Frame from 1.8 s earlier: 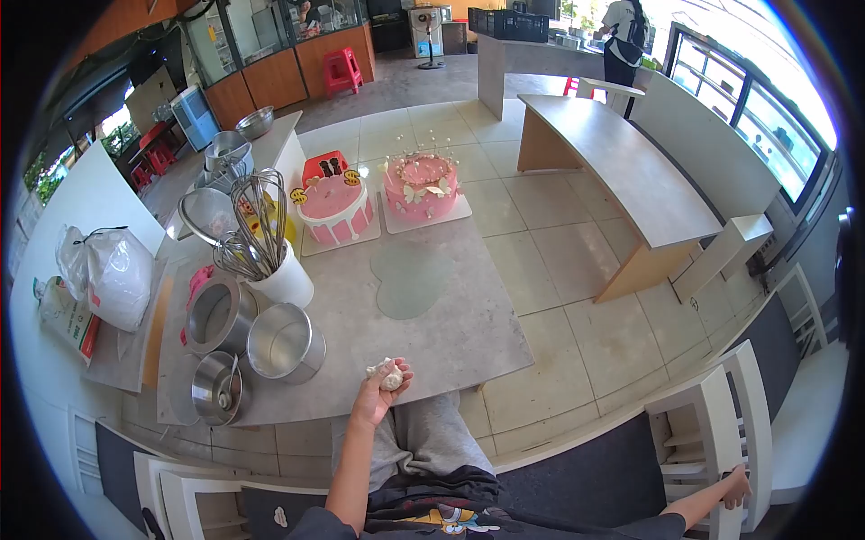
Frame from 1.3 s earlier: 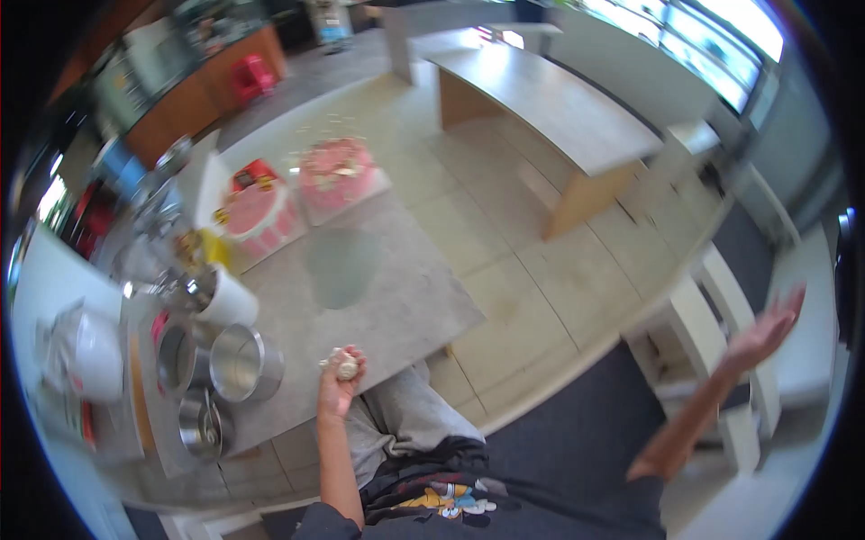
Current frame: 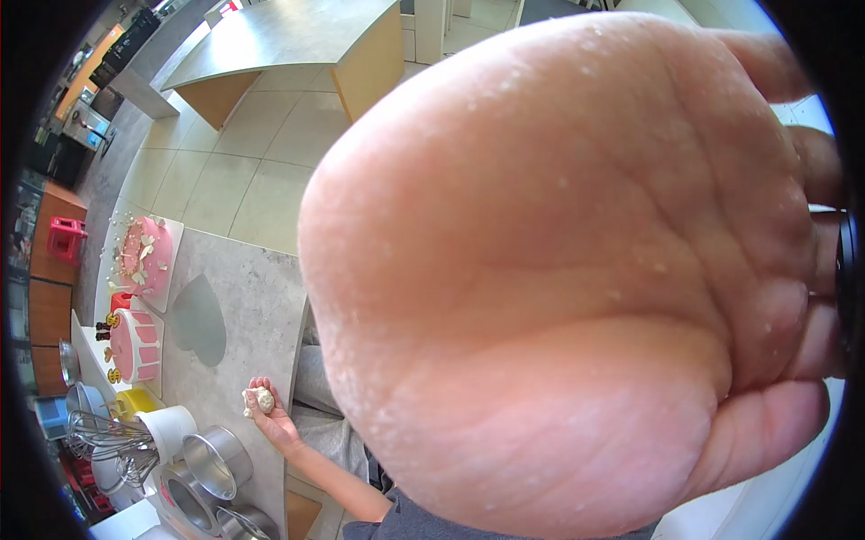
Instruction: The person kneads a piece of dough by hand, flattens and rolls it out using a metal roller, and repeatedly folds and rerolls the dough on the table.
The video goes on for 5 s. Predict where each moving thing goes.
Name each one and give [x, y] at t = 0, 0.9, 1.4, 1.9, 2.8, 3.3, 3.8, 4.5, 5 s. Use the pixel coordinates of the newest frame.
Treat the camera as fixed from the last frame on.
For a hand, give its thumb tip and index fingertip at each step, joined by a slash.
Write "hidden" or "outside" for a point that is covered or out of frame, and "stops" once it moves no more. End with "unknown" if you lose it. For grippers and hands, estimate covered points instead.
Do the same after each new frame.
lump of white dough: [259, 400] [229, 443] [212, 366] [238, 365] [235, 362] [242, 365] [172, 409] [181, 424] [198, 369]
left hand: [247, 395]/[252, 382] [199, 437]/[223, 443] [219, 415]/[192, 398] unknown
right hand: [668, 531]/[768, 495] [210, 409]/[211, 399] [190, 341]/[197, 362] [217, 346]/[226, 358] [215, 347]/[215, 348] [217, 337]/[230, 359] [175, 427]/[169, 389] [177, 383]/[177, 400] [174, 353]/[188, 361]

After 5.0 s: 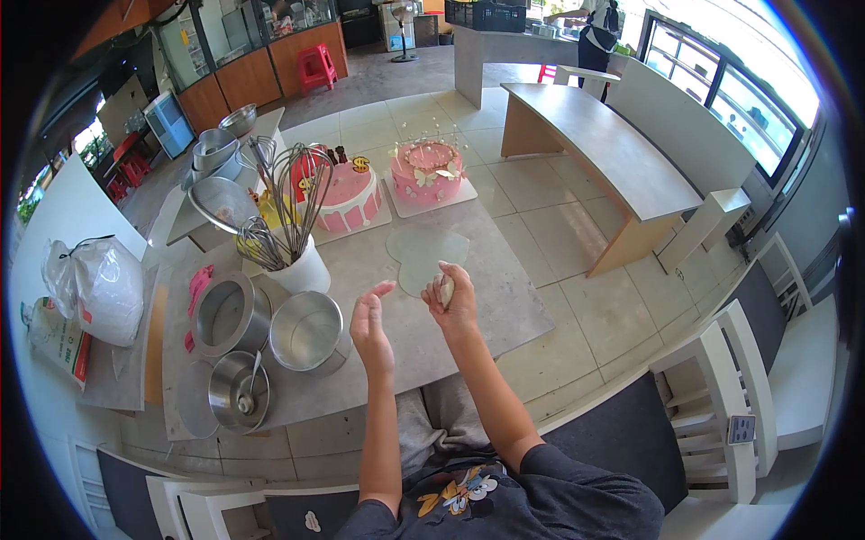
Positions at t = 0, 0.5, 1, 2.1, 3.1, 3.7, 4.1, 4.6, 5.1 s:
lump of white dough: [445, 290] [366, 317] [401, 327] [430, 311] [408, 315] [413, 311] [412, 325] [448, 318] [360, 339]
left hand: [379, 298]/[385, 280] [359, 313]/[371, 301] [401, 325]/[411, 319] [431, 322]/[430, 308] [406, 319]/[404, 316] [398, 318]/[398, 308] [398, 325]/[395, 328] [368, 321]/[369, 303] [343, 318]/[360, 313]
right hand: [445, 261]/[445, 278] [374, 348]/[373, 317] [397, 326]/[384, 314] [436, 293]/[417, 292] [410, 314]/[404, 310] [410, 313]/[404, 299] [408, 312]/[399, 303] [479, 283]/[454, 305] [460, 291]/[431, 290]

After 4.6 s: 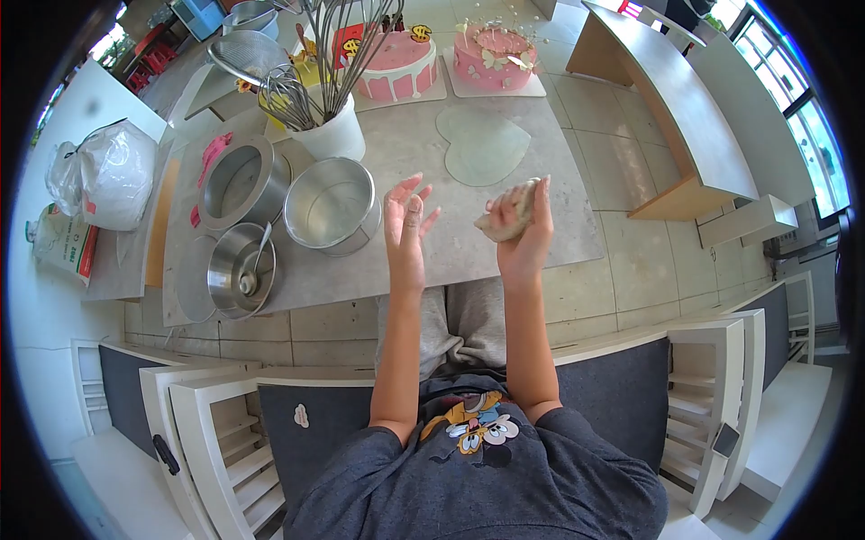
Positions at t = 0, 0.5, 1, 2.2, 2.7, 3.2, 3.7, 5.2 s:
lump of white dough: [510, 213] [394, 219] [431, 227] [425, 248] [380, 268] [479, 231] [463, 229] [448, 56]
left hand: [411, 197]/[414, 177] [378, 190]/[400, 187] [448, 225]/[428, 187] [442, 253]/[428, 222] [374, 266]/[382, 234] [499, 240]/[469, 184] [397, 219]/[436, 202] [463, 70]/[436, 42]
right hand: [555, 183]/[520, 200] [534, 185]/[496, 175] [617, 205]/[593, 199] [533, 228]/[548, 195] [438, 270]/[438, 227] [505, 194]/[458, 185] [468, 197]/[457, 218] [470, 34]/[453, 43]

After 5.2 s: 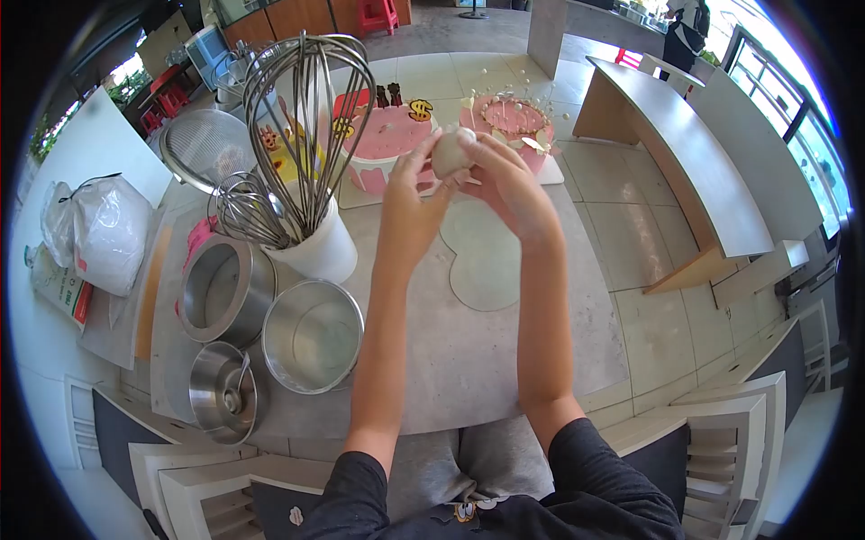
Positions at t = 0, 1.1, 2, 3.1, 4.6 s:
lump of white dough: [451, 155] [439, 192] [433, 185] [442, 155] [396, 322]
left hand: [472, 177]/[436, 132] [420, 164]/[440, 165] [411, 150]/[430, 175] [455, 177]/[437, 141] [412, 349]/[415, 294]
right hand: [482, 124]/[458, 135] [461, 136]/[419, 125] [427, 152]/[408, 160] [440, 165]/[421, 141] [414, 268]/[396, 166]

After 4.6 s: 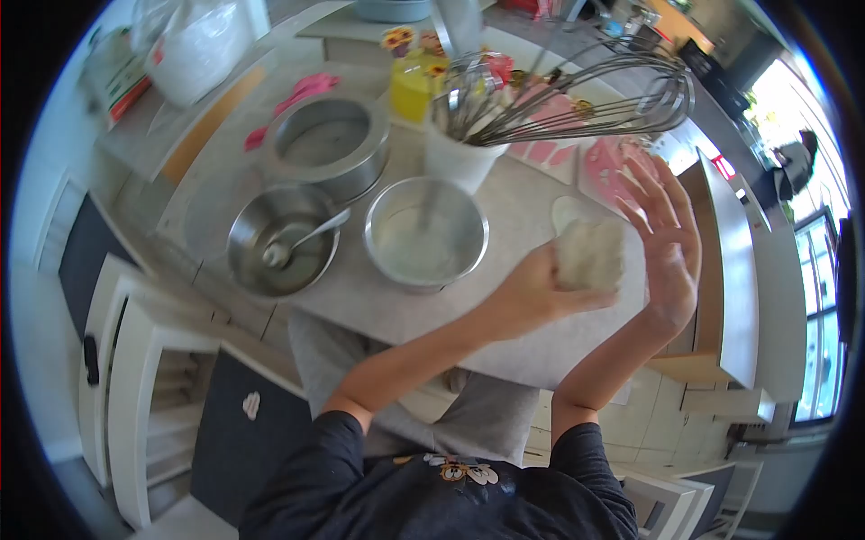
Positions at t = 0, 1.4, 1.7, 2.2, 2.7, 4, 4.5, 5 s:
lump of white dough: [589, 255] [478, 351] [551, 311] hidden hidden hidden hidden [571, 283]
heart-shaped metal plate: [568, 212] [571, 331] [612, 342] [577, 295] [545, 294] [554, 278] [572, 269] [552, 236]
left hand: [604, 279]/[606, 244] [475, 349]/[474, 336] [556, 303]/[550, 293] [593, 249]/[582, 228] [572, 290]/[591, 256] [522, 340]/[532, 289] [579, 349]/[609, 284] [550, 272]/[556, 275]
right hand: [678, 231]/[658, 164] [537, 396]/[566, 359] [642, 393]/[644, 383] [633, 290]/[631, 287] [554, 272]/[559, 247] [602, 288]/[605, 279] [643, 255]/[652, 228] [535, 311]/[592, 275]

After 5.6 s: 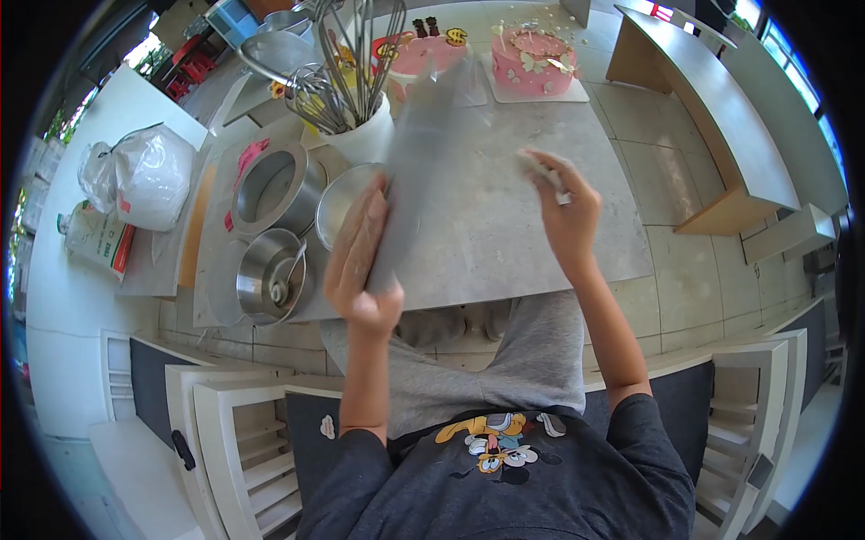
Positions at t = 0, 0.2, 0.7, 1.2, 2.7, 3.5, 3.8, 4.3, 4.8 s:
lump of white dough: [547, 175] [540, 184] [531, 187] [531, 186] hidden [534, 186] stops
heart-shaped metal plate: [418, 169] [388, 197] [376, 212] stops
long whisk with cylindrical metal handle: hidden hidden [337, 73] [337, 73] hidden [612, 213] [595, 188] [592, 198] [586, 196]
left hand: [371, 233]/[377, 205] [342, 257]/[360, 217] [385, 258]/[372, 219] [262, 111]/[251, 106] unknown
right hand: [520, 187]/[532, 145] [506, 218]/[510, 184] [520, 213]/[528, 179] [523, 214]/[529, 181] unknown

